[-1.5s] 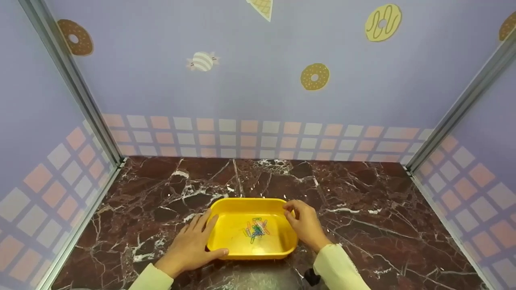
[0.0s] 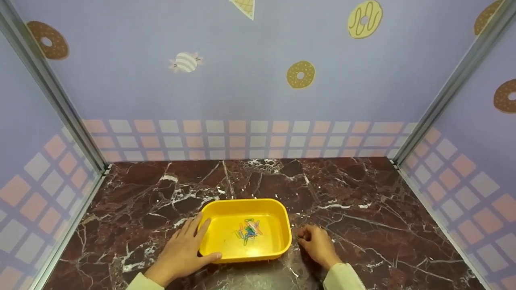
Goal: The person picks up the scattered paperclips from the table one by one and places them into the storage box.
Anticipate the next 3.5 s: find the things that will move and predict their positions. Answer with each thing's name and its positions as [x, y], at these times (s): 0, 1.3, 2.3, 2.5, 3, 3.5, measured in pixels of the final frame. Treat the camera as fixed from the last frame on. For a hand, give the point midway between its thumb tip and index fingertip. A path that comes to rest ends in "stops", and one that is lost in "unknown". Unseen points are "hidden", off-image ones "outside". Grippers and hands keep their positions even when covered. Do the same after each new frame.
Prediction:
small paperclip: [299, 238] [296, 219] [277, 213] [273, 214] [267, 219] [259, 220]
right hand: [297, 236] [292, 217] [273, 211] [270, 212] [265, 216] [257, 217]

